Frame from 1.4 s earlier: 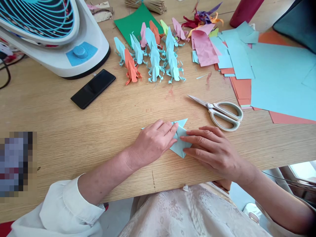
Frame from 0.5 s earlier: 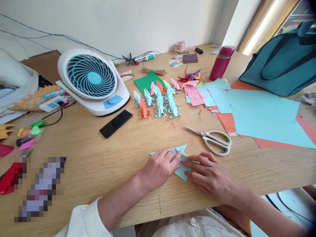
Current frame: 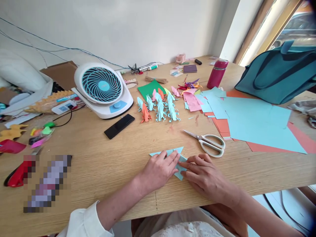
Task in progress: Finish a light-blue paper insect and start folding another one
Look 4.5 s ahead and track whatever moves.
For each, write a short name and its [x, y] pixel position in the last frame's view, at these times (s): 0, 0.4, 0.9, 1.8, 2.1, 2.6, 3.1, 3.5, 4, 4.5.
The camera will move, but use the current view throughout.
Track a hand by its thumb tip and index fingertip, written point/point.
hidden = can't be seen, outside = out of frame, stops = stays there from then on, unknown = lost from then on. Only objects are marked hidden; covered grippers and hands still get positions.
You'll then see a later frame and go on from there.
left hand: [176, 169]/[179, 156] [176, 170]/[179, 156] [178, 166]/[180, 159] [179, 165]/[181, 159] [178, 165]/[180, 159] [183, 167]/[181, 159] [181, 168]/[181, 158] [181, 169]/[181, 158] [180, 168]/[180, 158] [183, 164]/[181, 154]
right hand: [186, 175]/[184, 177] [186, 175]/[186, 179] [185, 176]/[189, 182] [190, 175]/[182, 175] [188, 157]/[181, 156] [185, 157]/[180, 157] [186, 157]/[179, 156] [187, 160]/[179, 158] [190, 164]/[181, 161] [193, 165]/[183, 162]

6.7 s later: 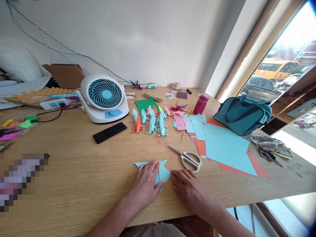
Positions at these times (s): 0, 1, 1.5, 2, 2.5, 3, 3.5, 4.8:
light-blue folded origami paper: [160, 172] [150, 178] [156, 182] [156, 183] [156, 183] [156, 179] [157, 178] [159, 180]
left hand: [161, 181]/[162, 165] [152, 185]/[149, 152] [156, 176]/[152, 167] [155, 168]/[151, 170] [154, 169]/[150, 168] [155, 162]/[149, 151] [156, 165]/[153, 155] [157, 167]/[157, 166]
right hand: [175, 185]/[169, 178] [159, 174]/[160, 170] [164, 174]/[160, 174] [161, 178]/[162, 179] [161, 177]/[160, 176] [162, 175]/[160, 173] [163, 175]/[161, 173] [165, 175]/[160, 170]

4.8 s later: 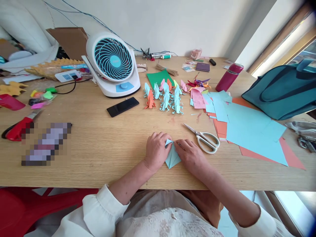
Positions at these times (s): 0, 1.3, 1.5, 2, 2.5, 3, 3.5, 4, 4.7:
left hand: [171, 143]/[171, 142] [166, 156]/[173, 154] [167, 156]/[174, 155] [166, 157]/[175, 157] [166, 160]/[174, 158] [165, 161]/[175, 159] [165, 160]/[174, 158] [167, 151]/[175, 147] [169, 152]/[174, 147]
right hand: [178, 151]/[173, 146] [179, 147]/[173, 144] [180, 148]/[174, 145] [180, 152]/[172, 150] [186, 161]/[176, 158] [186, 169]/[177, 164] [184, 172]/[174, 167] [183, 169]/[176, 169] [183, 170]/[176, 169]

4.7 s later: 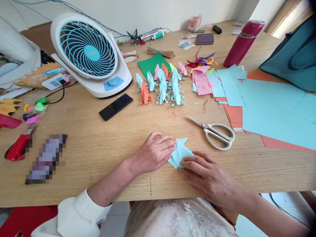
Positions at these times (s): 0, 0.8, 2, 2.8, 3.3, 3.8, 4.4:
left hand: [172, 155]/[178, 148] [179, 162]/[180, 148] [177, 166]/[176, 155] [174, 163]/[176, 154] [161, 149]/[173, 147] [163, 148]/[174, 147] [159, 152]/[174, 151]
right hand: [190, 177]/[182, 175] [189, 173]/[180, 172] [182, 158]/[175, 135] [178, 158]/[172, 138] [178, 158]/[174, 136] stops

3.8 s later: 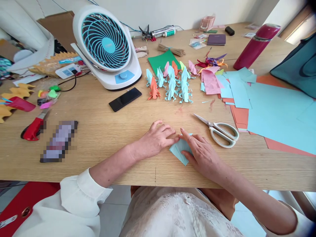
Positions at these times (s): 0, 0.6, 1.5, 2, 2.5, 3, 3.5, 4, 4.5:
light-blue folded origami paper: [181, 149] [181, 149] [182, 149] [186, 153] [187, 154] [188, 141] [188, 138] [189, 134] [191, 132]
left hand: [169, 141]/[179, 140] [165, 144]/[179, 144] [158, 149]/[175, 146] [182, 143]/[179, 143] [188, 142]/[186, 146] [189, 129]/[185, 134] [187, 128]/[181, 134] [184, 127]/[181, 131] [181, 125]/[179, 130]
right hand: [183, 151]/[182, 129] [183, 151]/[181, 129] [184, 150]/[182, 129] [189, 144]/[189, 126] [190, 140]/[192, 145] [192, 128]/[194, 131] [195, 124]/[197, 128] [195, 121]/[198, 126] [198, 119]/[201, 124]

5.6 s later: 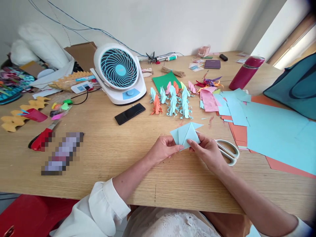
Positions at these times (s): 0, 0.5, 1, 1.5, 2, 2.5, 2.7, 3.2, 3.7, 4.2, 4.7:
light-blue folded origami paper: [186, 135] [186, 137] [184, 144] [182, 146] [180, 150] [181, 149] [181, 147] [184, 145] [184, 161] [186, 167] [185, 164]
left hand: [186, 147]/[180, 150] [188, 150]/[183, 147] [181, 150]/[176, 149] [182, 145]/[178, 146] [185, 147]/[178, 149] [186, 149]/[182, 147] [185, 146]/[180, 141] [182, 142]/[172, 134] [181, 160]/[181, 156] [180, 169]/[184, 168] [177, 163]/[182, 167]
right hand: [187, 142]/[189, 145] [186, 142]/[188, 145] [191, 138]/[192, 136] [188, 141]/[190, 145] [184, 146]/[187, 151] [187, 141]/[192, 150] [188, 140]/[189, 144] [203, 148]/[200, 141] [193, 169]/[187, 168] [194, 172]/[189, 171] [192, 173]/[188, 172]

